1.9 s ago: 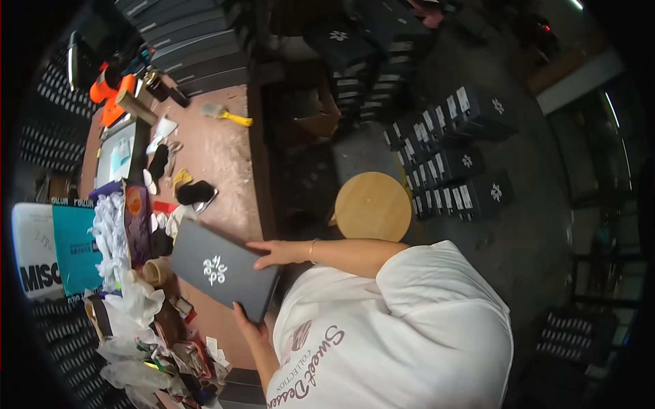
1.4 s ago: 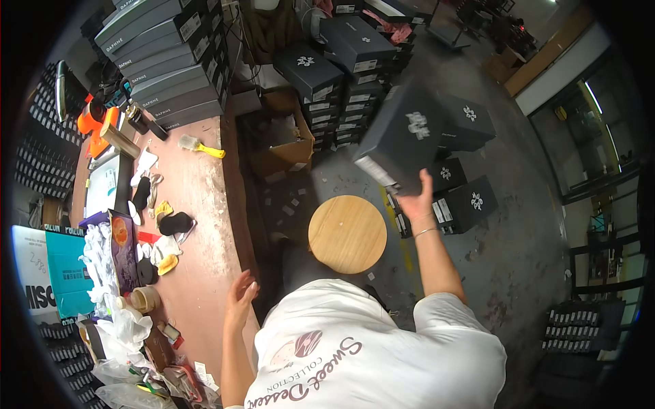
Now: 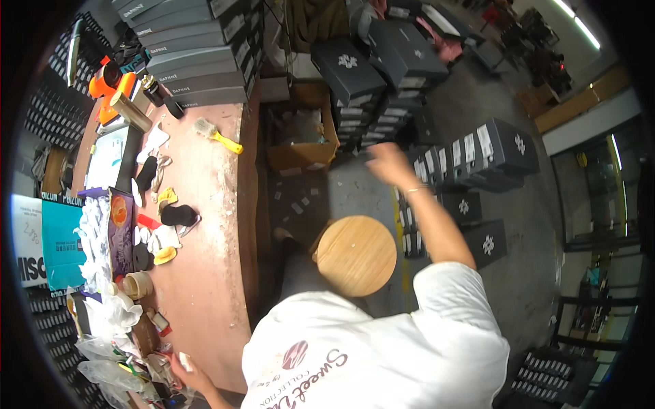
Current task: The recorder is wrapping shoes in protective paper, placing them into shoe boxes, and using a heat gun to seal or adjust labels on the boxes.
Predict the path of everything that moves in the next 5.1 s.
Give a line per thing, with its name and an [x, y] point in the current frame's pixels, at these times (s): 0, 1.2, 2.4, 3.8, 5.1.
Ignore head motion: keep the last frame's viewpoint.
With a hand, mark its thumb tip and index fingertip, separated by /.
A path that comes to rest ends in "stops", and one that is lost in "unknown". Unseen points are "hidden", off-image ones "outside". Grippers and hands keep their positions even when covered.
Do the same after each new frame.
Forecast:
dark gray shoebox lid: hidden [178, 311] [151, 352] [59, 130] [55, 96]
gray shoebox base: hidden [204, 297] [184, 273] stops
small sticker label: hidden [192, 329] [164, 358] [63, 131] [61, 91]
left hand: [185, 358]/[172, 355] [197, 326]/[202, 317] [172, 345]/[177, 337] [65, 147]/[69, 149] [60, 105]/[60, 109]
right hand: [371, 164]/[371, 151] [181, 276]/[189, 275] [193, 339]/[188, 338] [114, 119]/[112, 110] [111, 119]/[111, 111]

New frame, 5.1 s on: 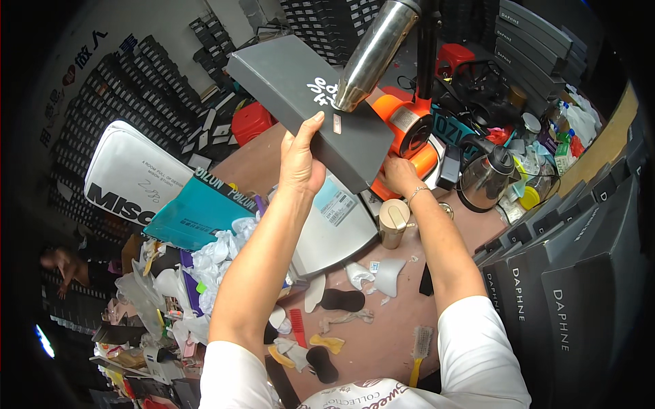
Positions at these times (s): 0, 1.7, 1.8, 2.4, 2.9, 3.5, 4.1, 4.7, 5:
dark gray shoebox lid: [315, 107] [313, 104] [311, 109] [310, 117] [312, 114] [307, 106] [288, 125] [260, 166] [247, 193]
small sticker label: [337, 124] [340, 110] [338, 114] [338, 125] [340, 121] [334, 111] [313, 135] [283, 178] [269, 206]
left hand: [319, 114]/[318, 106] [320, 98]/[318, 94] [318, 104]/[317, 99] [318, 111]/[316, 107] [321, 108]/[320, 103] [316, 99]/[312, 95] [294, 123]/[294, 117] [262, 171]/[267, 161] [246, 202]/[252, 188]

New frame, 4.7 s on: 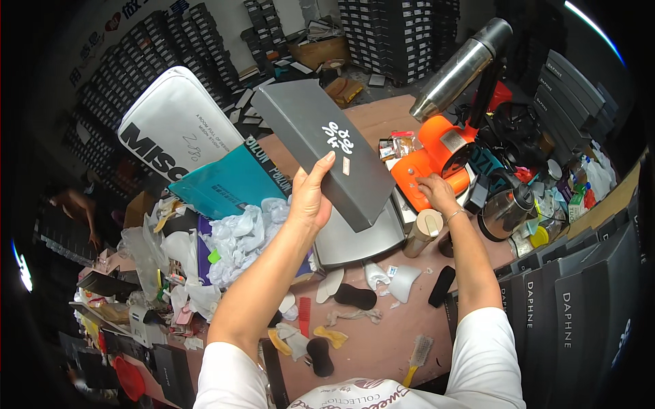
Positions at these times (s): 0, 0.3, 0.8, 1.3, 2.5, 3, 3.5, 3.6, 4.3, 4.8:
dark gray shoebox lid: [327, 149] [310, 171] [237, 310] [249, 389] [221, 408] outside outside outside outside outside
small sticker label: [346, 166] [328, 188] [257, 335] [264, 406] outside outside outside stops
left hand: [331, 154]/[332, 146] [310, 178]/[313, 168] [240, 333]/[246, 316] [248, 402]/[254, 393] outside outside outside outside outside outside
right hand: [420, 188]/[420, 181] [421, 190]/[417, 182] [327, 263]/[320, 256] outside/[266, 408] outside outside outside stops

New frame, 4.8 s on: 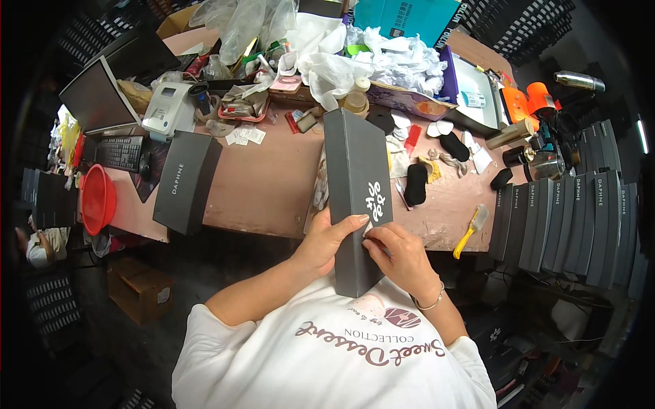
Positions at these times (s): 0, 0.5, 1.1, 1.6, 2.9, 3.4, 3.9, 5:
dark gray shoebox lid: [359, 199] [361, 197] [363, 197] [357, 197] [375, 202] [428, 205] [434, 224] [239, 183]
small sticker label: [367, 230] [370, 230] [370, 229] [370, 228] [421, 248] hidden hidden hidden
left hand: [364, 217]/[365, 205] [368, 219]/[367, 206] [369, 218]/[371, 206] [365, 214]/[366, 205] [374, 226]/[375, 207] [448, 225]/[443, 214] [461, 249]/[446, 231] [278, 210]/[266, 181]
right hand: [370, 244]/[373, 236] [374, 244]/[374, 235] [374, 240]/[377, 236] [369, 240]/[375, 231] [427, 251]/[423, 250] [431, 291]/[430, 291] [423, 282]/[420, 282] [360, 189]/[359, 173]

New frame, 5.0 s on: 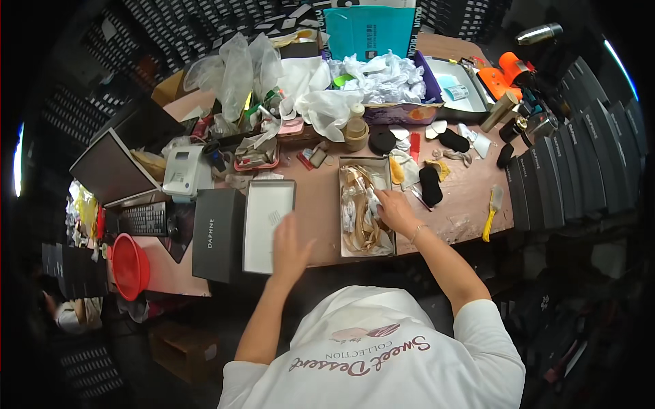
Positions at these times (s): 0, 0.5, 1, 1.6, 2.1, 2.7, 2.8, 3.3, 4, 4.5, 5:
gold sandal with clear heel: [355, 217] [355, 217] [326, 259] [325, 216] [331, 231] [336, 205] [335, 206] [342, 208] [337, 214] [337, 222] [335, 206]
gold sandal with clear heel: [368, 196] [370, 190] [354, 195] [346, 198] [347, 197] [354, 195] [353, 196] [358, 197] [355, 189] stops
crumpled white paper wad: hidden hidden hidden [322, 205] [305, 228] stops
left hand: [312, 241]/[295, 216] [358, 244]/[350, 232] [352, 240]/[354, 219] [316, 217]/[329, 215] [312, 217]/[333, 216] [340, 210]/[339, 205] [335, 206]/[338, 203] [347, 209]/[346, 205] [344, 229]/[341, 219] [341, 229]/[339, 225] [340, 219]/[305, 185]
right hand: [380, 205]/[376, 191] [378, 188]/[377, 181] [348, 229]/[338, 226] [343, 249]/[336, 210] [353, 235]/[340, 199] [362, 216]/[360, 190] [368, 218]/[360, 194] [375, 218]/[367, 195] [366, 239]/[364, 205] [364, 236]/[357, 209] [366, 217]/[362, 194]

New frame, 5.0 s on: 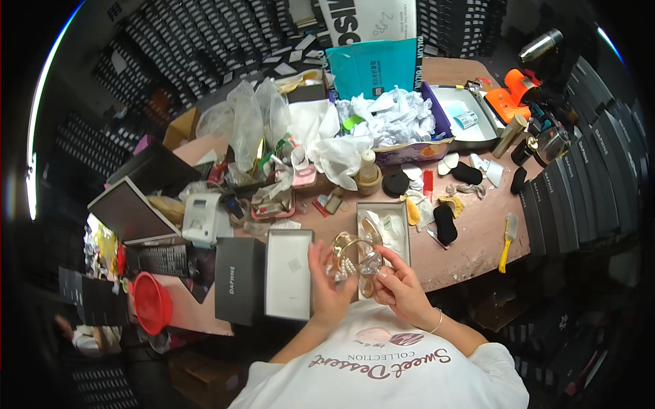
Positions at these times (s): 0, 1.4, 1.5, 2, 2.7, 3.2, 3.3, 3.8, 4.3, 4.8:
gold sandal with clear heel: [351, 261] [366, 286] [366, 287] [347, 281] [321, 286] [318, 279] [324, 276] [349, 276] [360, 288] [374, 289]
gold sandal with clear heel: [370, 245] [377, 249] [377, 249] [373, 252] [374, 259] [381, 252] [386, 228] [391, 269] [390, 279] [402, 280]
left hand: [355, 276]/[320, 246] [374, 304]/[380, 279] [373, 305]/[380, 280] [354, 300]/[354, 282] [332, 295]/[322, 281] [331, 288]/[322, 275] [334, 285]/[328, 272] [358, 289]/[359, 267] [361, 313]/[373, 284] [378, 311]/[384, 289]
right hand: [380, 274]/[375, 249] [374, 296]/[375, 278] [373, 300]/[374, 280] [371, 299]/[369, 286] [378, 258]/[374, 253] [388, 249]/[378, 244] [393, 241]/[385, 236] [387, 282]/[383, 268] [384, 294]/[374, 276] [390, 290]/[389, 286]

